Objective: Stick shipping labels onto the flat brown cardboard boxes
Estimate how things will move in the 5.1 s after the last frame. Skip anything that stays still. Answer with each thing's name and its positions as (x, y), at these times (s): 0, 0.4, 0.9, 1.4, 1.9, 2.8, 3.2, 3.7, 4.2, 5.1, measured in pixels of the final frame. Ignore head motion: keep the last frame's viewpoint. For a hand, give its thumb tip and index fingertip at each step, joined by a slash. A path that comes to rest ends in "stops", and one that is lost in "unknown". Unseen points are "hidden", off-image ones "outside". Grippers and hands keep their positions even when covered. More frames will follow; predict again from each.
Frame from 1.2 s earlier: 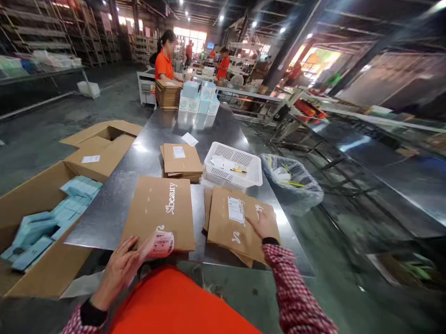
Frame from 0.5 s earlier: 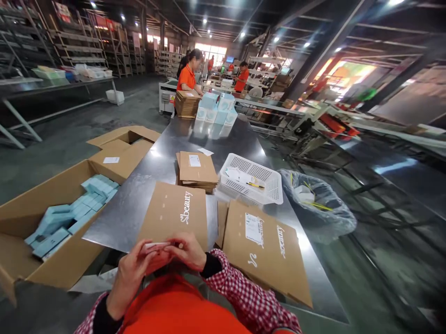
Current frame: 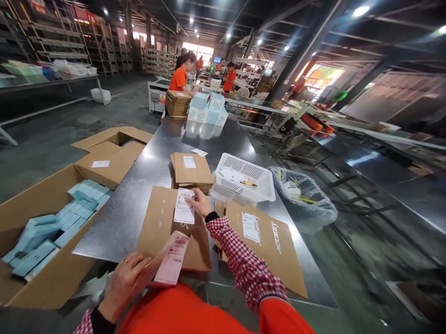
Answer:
strip of shipping labels on backing paper: (169, 259) (159, 274) (157, 280) (161, 275) (139, 276) (165, 266) (155, 274) (156, 279) (157, 277) (151, 262)
flat brown box with beauty logo: (174, 227) (174, 227) (175, 227) (260, 244) (270, 243) (270, 243) (270, 243) (270, 243) hidden hidden
flat brown box with beauty logo: hidden hidden hidden (173, 228) (173, 228) (173, 228) (173, 228) (176, 227) (203, 231) (261, 240)
white shipping label: (185, 206) (178, 209) (179, 209) (253, 229) (265, 228) (265, 228) (265, 228) (265, 228) hidden hidden
white shipping label: hidden hidden hidden hidden hidden (180, 209) (174, 212) (180, 211) (201, 215) (252, 226)
left hand: (147, 268)/(150, 261) (147, 263)/(153, 258) (145, 270)/(147, 267) (153, 267)/(158, 255) (126, 260)/(121, 237) (145, 267)/(150, 261) (147, 264)/(153, 262) (147, 271)/(148, 274) (149, 268)/(155, 260) (151, 259)/(148, 249)
right hand: (186, 198)/(189, 194) (173, 208)/(181, 191) (202, 219)/(204, 221) (254, 235)/(258, 227) (162, 277)/(161, 248) (181, 202)/(185, 194) (169, 211)/(173, 196) (203, 225)/(205, 222) unknown

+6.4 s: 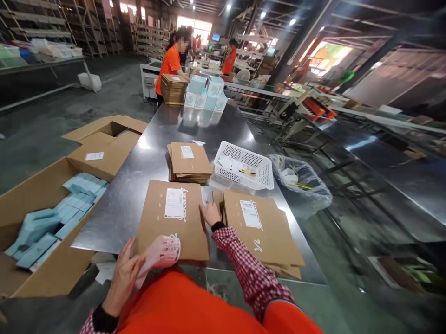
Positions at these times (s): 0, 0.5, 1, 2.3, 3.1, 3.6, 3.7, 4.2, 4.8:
strip of shipping labels on backing paper: (160, 252) (169, 260) (150, 262) (168, 251) (155, 264) (166, 263) (168, 261) (139, 261) (155, 252)
flat brown box with beauty logo: (172, 220) (246, 226) (263, 227) (263, 227) (263, 227) hidden hidden hidden hidden
flat brown box with beauty logo: hidden (172, 218) (172, 218) (172, 218) (169, 220) (254, 228) stops
white shipping label: (175, 203) (239, 209) (259, 212) (259, 212) (259, 212) hidden hidden hidden hidden
white shipping label: hidden hidden hidden (178, 201) (174, 205) (250, 213) stops
left hand: (143, 256)/(147, 255) (154, 263)/(157, 261) (141, 268)/(148, 261) (144, 257)/(148, 255) (144, 257)/(146, 256) (157, 254)/(159, 249) (157, 254)/(158, 247) (120, 245)/(120, 236) (155, 251)/(152, 241)
right hand: (199, 204)/(203, 201) (260, 219)/(260, 216) (159, 293)/(153, 251) (178, 193)/(181, 187) (199, 211)/(201, 209) (256, 216)/(265, 207) (232, 230)/(235, 211) (150, 275)/(147, 273) (162, 250)/(161, 250)

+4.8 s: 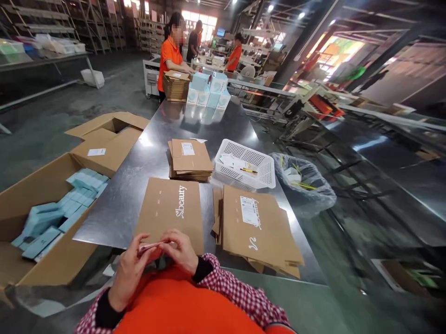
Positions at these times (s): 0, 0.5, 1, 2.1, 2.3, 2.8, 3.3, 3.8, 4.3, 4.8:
strip of shipping labels on backing paper: (152, 248) (159, 249) (153, 252) (167, 251) (145, 249) (151, 257) (158, 251) (154, 253) (149, 252) (180, 256)
flat brown box with beauty logo: hidden hidden hidden (169, 217) (169, 217) (169, 217) (169, 217) (169, 217) (168, 218) (264, 234)
white shipping label: hidden (182, 199) (173, 201) (253, 212) (253, 212) (253, 212) (253, 212) (253, 212) (253, 212) hidden
white shipping label: hidden hidden hidden hidden hidden hidden (182, 199) (174, 204) (173, 204) (263, 219)
left hand: (152, 246)/(149, 237) (140, 247)/(144, 244) (143, 247)/(150, 244) (155, 247)/(163, 240) (126, 233)/(128, 221) (154, 252)/(151, 242) (138, 248)/(145, 245) (146, 247)/(155, 244) (141, 249)/(143, 249) (174, 253)/(181, 250)
right hand: (159, 246)/(158, 246) (186, 188)/(187, 188) (167, 200)/(171, 186) (202, 244)/(202, 224) (160, 259)/(157, 258) (159, 253)/(157, 250) (184, 190)/(187, 187) (169, 201)/(175, 187) (195, 213)/(197, 208) (252, 222)/(254, 209)

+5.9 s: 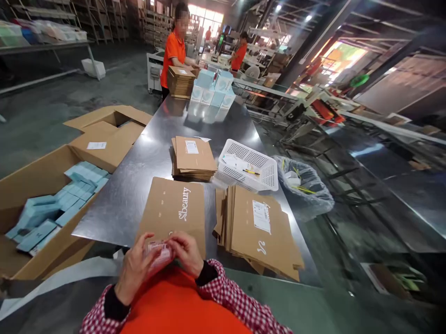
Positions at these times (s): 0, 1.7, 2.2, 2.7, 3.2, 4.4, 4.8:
strip of shipping labels on backing paper: (158, 254) (166, 255) (159, 260) (164, 259) (173, 260) (165, 249) (162, 255)
flat brown box with beauty logo: (174, 214) hidden (256, 222) (256, 222) (256, 222) hidden hidden
flat brown box with beauty logo: hidden (177, 215) (177, 215) (177, 215) (177, 215) (248, 220) (250, 220)
white shipping label: hidden hidden hidden hidden (180, 202) (247, 206) (247, 206)
left hand: (156, 247)/(154, 238) (156, 249)/(156, 246) (151, 258)/(142, 233) (158, 245)/(155, 237) (157, 252)/(162, 251) (151, 245)/(152, 245) (148, 258)/(146, 245)

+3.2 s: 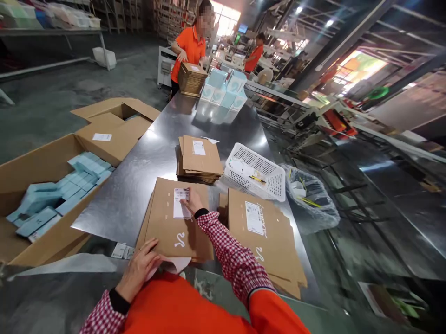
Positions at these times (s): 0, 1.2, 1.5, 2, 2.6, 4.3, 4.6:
strip of shipping labels on backing paper: (173, 264) (165, 252) (162, 258) (163, 248) (153, 255) (161, 276) (158, 260)
flat brown box with beauty logo: (178, 219) (252, 229) (254, 229) (254, 229) (254, 229) hidden hidden
white shipping label: (182, 203) (252, 214) (252, 215) (252, 215) (252, 215) hidden hidden
white shipping label: hidden hidden hidden (172, 229) (179, 204) (263, 220) (263, 220)
left hand: (157, 255)/(161, 254) (151, 248)/(152, 246) (148, 261)/(146, 246) (152, 251)/(151, 247) (147, 251)/(151, 253) (144, 250)/(132, 223) (155, 262)/(154, 255)
right hand: (183, 198)/(185, 189) (240, 222)/(247, 208) (172, 257)/(169, 251) (185, 219)/(179, 222) (180, 202)/(186, 186) unknown

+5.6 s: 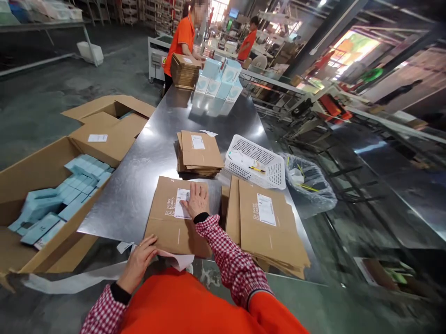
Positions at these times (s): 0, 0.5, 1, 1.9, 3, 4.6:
strip of shipping labels on backing paper: (177, 261) (158, 254) (165, 258) (134, 328) (164, 264) (187, 275)
flat brown box with small white text: (178, 216) (175, 214) (256, 217) (265, 222) (265, 222) hidden
flat brown box with small white text: hidden hidden (180, 215) (180, 215) (180, 215) (271, 229)
white shipping label: (183, 203) (180, 203) (264, 209) (264, 210) (264, 210) hidden
white shipping label: hidden hidden hidden hidden (183, 201) (270, 215)
left hand: (155, 250)/(159, 249) (148, 246)/(149, 246) (164, 259)/(164, 254) outside/(62, 317) (155, 255)/(160, 253) (175, 280)/(179, 273)
right hand: (179, 201)/(187, 186) (200, 208)/(204, 201) (283, 214)/(292, 207) (148, 323)/(147, 302) (184, 198)/(185, 191) (277, 212)/(284, 203)

